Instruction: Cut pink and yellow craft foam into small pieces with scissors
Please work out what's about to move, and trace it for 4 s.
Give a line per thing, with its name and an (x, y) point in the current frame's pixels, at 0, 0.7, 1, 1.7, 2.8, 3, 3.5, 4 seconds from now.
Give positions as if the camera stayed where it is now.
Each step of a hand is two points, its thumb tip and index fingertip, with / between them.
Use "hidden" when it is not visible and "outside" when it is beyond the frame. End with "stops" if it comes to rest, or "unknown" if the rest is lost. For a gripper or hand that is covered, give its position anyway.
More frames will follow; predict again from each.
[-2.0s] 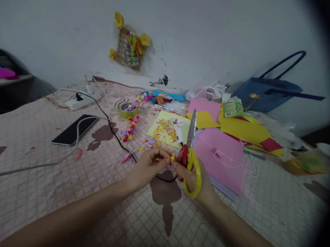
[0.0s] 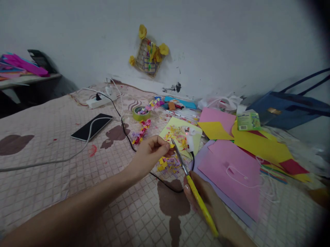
scissors with yellow and red handles: (191, 182) (192, 181) (205, 176) (225, 185) stops
small yellow foam piece: (172, 145) (172, 145) (162, 138) (157, 145) (149, 149) (150, 151) (151, 154) (151, 154)
left hand: (172, 145)/(168, 149) (171, 144)/(167, 147) (163, 136)/(159, 138) (156, 145)/(155, 148) (148, 145)/(147, 151) (148, 149)/(148, 154) (149, 152)/(148, 158) (149, 153)/(149, 158)
right hand: (181, 185)/(188, 191) (184, 183)/(187, 189) (198, 180)/(205, 178) (230, 191)/(233, 184) (184, 170)/(181, 172) (180, 175)/(177, 177) (182, 172)/(180, 176) (185, 173)/(183, 175)

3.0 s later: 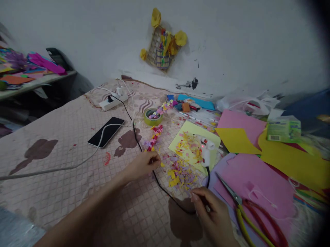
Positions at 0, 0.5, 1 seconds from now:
right hand: (195, 197)/(190, 197) (198, 195)/(194, 197) (200, 196)/(197, 195)

